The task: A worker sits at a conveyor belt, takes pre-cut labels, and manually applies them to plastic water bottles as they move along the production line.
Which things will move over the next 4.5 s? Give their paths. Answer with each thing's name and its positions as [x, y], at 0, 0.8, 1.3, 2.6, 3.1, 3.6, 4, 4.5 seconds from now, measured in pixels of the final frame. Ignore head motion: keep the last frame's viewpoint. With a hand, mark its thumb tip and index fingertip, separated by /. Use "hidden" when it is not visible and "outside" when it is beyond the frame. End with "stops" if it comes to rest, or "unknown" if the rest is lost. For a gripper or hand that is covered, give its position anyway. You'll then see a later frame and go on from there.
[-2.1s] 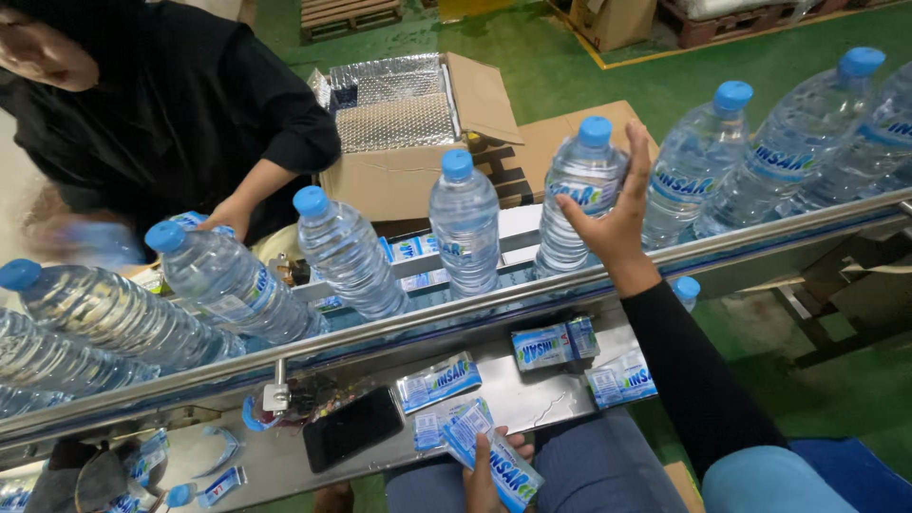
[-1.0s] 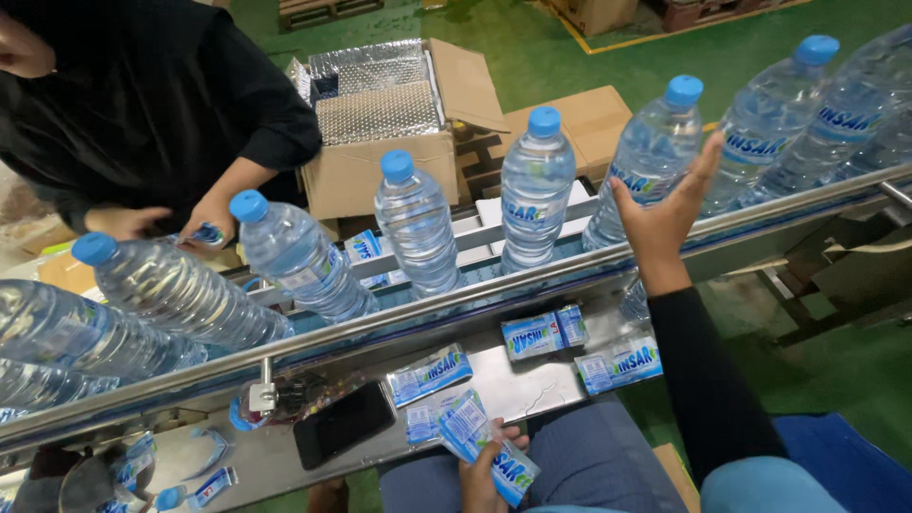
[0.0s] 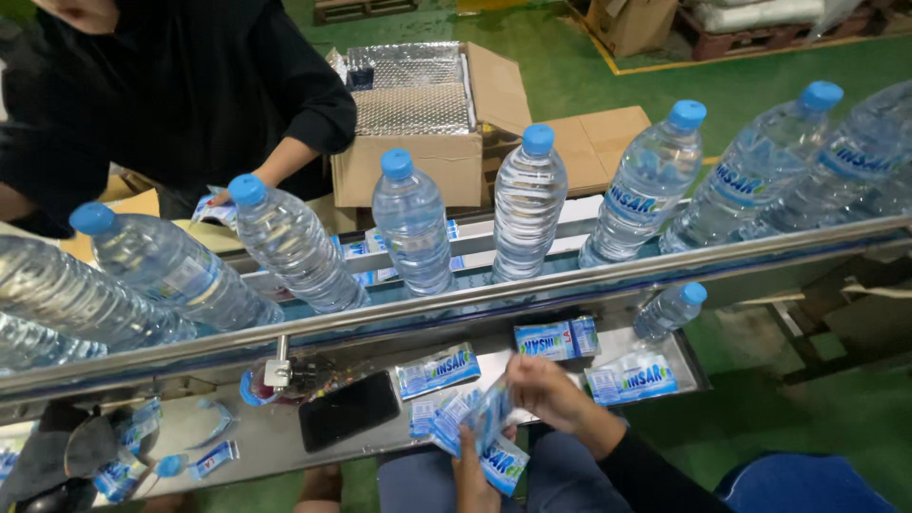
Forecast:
blue label sleeve: [490, 412] [620, 139] [671, 179] [716, 205] stops
blue label sleeve: hidden hidden hidden [470, 423] [460, 427] [573, 293] [653, 122] [690, 183]
left hand: [463, 434]/[478, 422] [462, 433]/[490, 426] [466, 439]/[496, 433] [507, 428]/[508, 427] [479, 431]/[488, 422] [476, 437]/[504, 426] [455, 435]/[483, 427] [454, 439]/[481, 433]
right hand: [509, 383]/[512, 386] [593, 151]/[610, 104] [631, 190]/[704, 114] [520, 420]/[520, 416] [494, 440]/[492, 418] [597, 300]/[593, 291] [622, 132]/[637, 99] [637, 190]/[739, 113]

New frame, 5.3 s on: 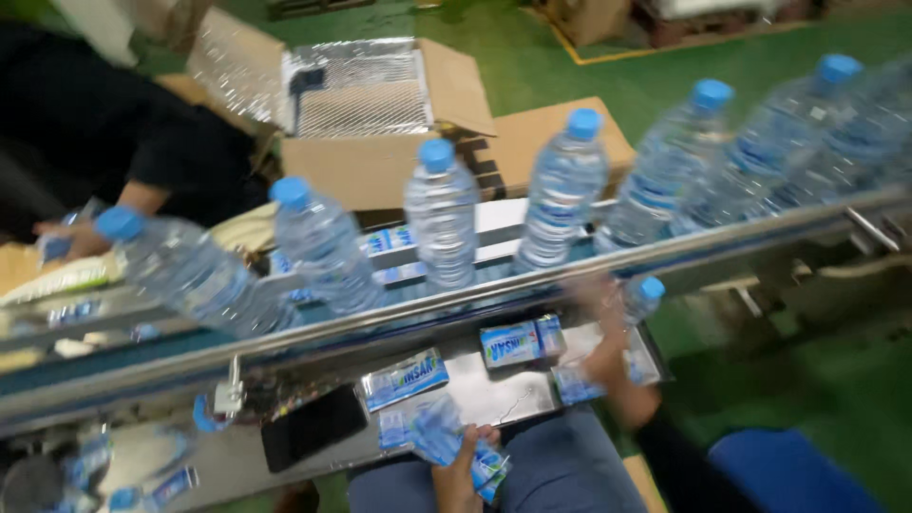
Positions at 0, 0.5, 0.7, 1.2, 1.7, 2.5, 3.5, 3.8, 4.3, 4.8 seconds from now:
stack of blue bottle labels: [463, 447] [476, 452] [467, 454] [457, 456] [454, 461] [455, 463] [479, 443] [447, 406] [448, 379] [449, 385]
blue label sleeve: [437, 427] [490, 373] [536, 242] [550, 117] [618, 138] [664, 178] [809, 203] stops
left hand: [475, 434]/[472, 432] [452, 435]/[477, 423] [445, 432]/[478, 424] [431, 438]/[465, 429] [427, 442]/[462, 434] [432, 442]/[464, 437] [491, 430]/[487, 411] [473, 400]/[470, 395] [463, 380]/[465, 375] [462, 387]/[467, 378]
right hand: [576, 334]/[593, 298] [526, 365]/[517, 366] [547, 286]/[554, 274] [560, 118]/[568, 105] [579, 127]/[607, 96] [614, 178]/[722, 113] [510, 413]/[519, 368] [477, 405]/[470, 373] [470, 375]/[468, 362] [470, 380]/[467, 366]

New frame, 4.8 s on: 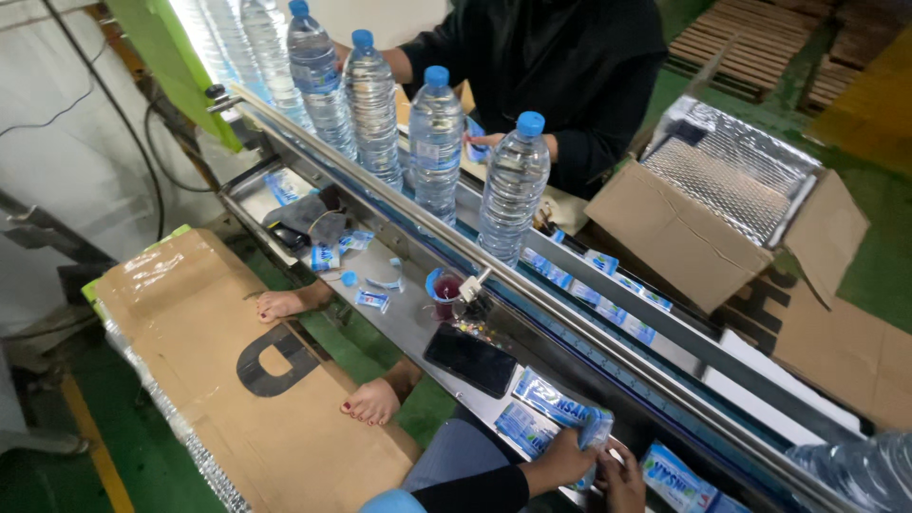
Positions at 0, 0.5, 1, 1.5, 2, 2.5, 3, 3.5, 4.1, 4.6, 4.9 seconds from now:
stack of blue bottle labels: [591, 439] [587, 438] [571, 441] [570, 441] [575, 446] [580, 448] [580, 443] [584, 446] [579, 447] stops
blue label sleeve: hidden hidden hidden hidden hidden [612, 434] [634, 451] outside outside outside outside
left hand: [602, 452]/[610, 451] [610, 453]/[604, 451] [593, 452]/[585, 434] [589, 452]/[585, 450] [599, 454]/[588, 448] [607, 457]/[599, 447] [599, 437]/[589, 447] [599, 439]/[607, 455] [592, 439]/[600, 455] stops
right hand: [602, 454]/[608, 442] [600, 463]/[597, 455] [584, 453]/[585, 447] [583, 451]/[582, 451] [591, 460]/[586, 451] [592, 461]/[590, 449] [642, 467]/[641, 470] outside outside outside outside

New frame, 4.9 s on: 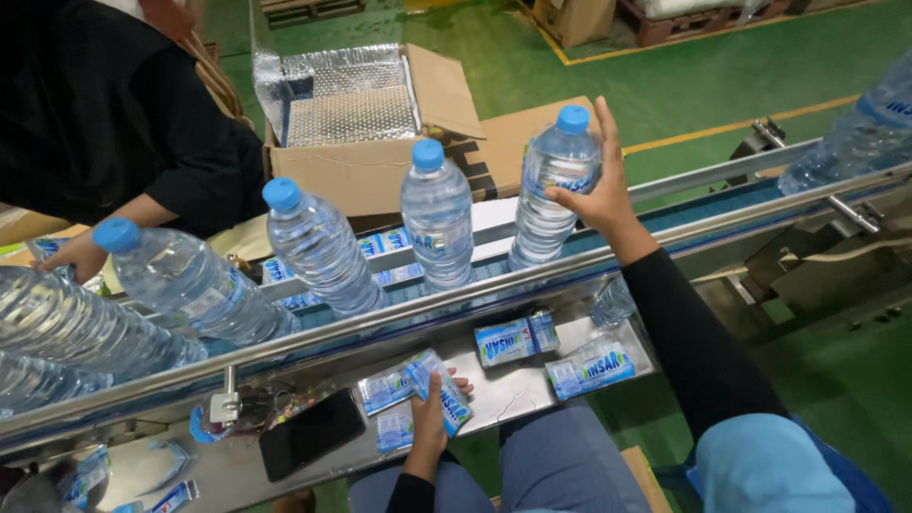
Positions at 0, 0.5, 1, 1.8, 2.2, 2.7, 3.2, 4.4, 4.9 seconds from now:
stack of blue bottle labels: [439, 392] [434, 389] [437, 390] [438, 392] [436, 392] [435, 395] [433, 393] [457, 432] [464, 436]
blue label sleeve: [559, 175] [558, 211] [748, 160] [748, 160] [748, 160] [748, 160] [748, 160] [748, 160] hidden
blue label sleeve: hidden hidden [413, 379] [454, 140] [485, 175] [534, 194] [770, 153] stops
blue label sleeve: hidden hidden hidden hidden hidden hidden hidden [447, 385] [447, 145]
left hand: [438, 379]/[456, 376] [451, 383]/[451, 373] [452, 378]/[446, 379] [436, 381]/[456, 375] [434, 381]/[456, 376] [435, 382]/[453, 381] [449, 387]/[447, 377] [459, 414]/[466, 408] [461, 420]/[478, 414]
right hand: [552, 197]/[602, 111] [560, 220]/[646, 168] [456, 400]/[453, 390] [472, 160]/[468, 156] [481, 168]/[492, 106] [519, 202]/[585, 114] [542, 264]/[622, 209] [467, 366]/[467, 371] [488, 143]/[484, 138]

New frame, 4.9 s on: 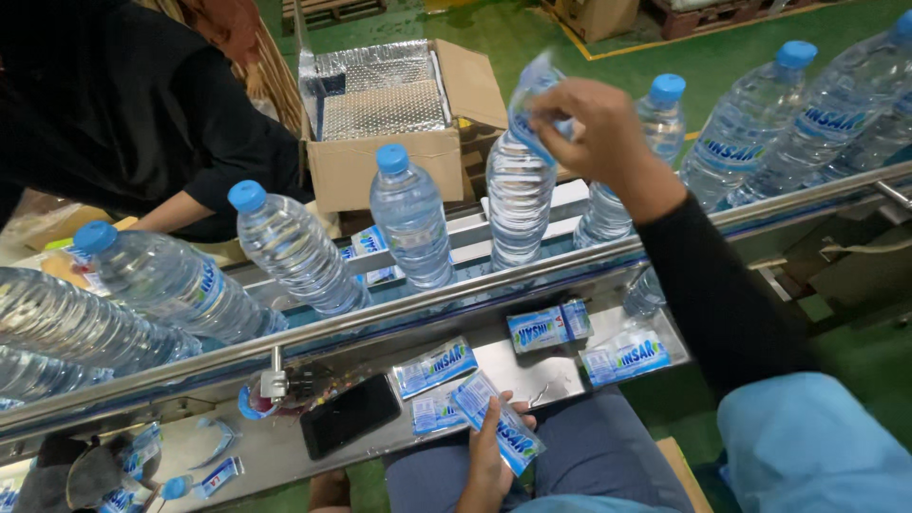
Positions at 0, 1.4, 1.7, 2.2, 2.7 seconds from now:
blue label sleeve: [539, 108] [615, 184] stops
blue label sleeve: hidden [467, 410] [467, 413] [531, 178] [505, 159]
left hand: [496, 407]/[512, 402] [502, 414]/[499, 410] [493, 412]/[484, 400] [469, 417]/[500, 406] [466, 418]/[496, 407]
right hand: [534, 129]/[531, 123] [510, 406]/[520, 356] [496, 408]/[498, 411] [541, 209]/[549, 213] [502, 158]/[508, 101]

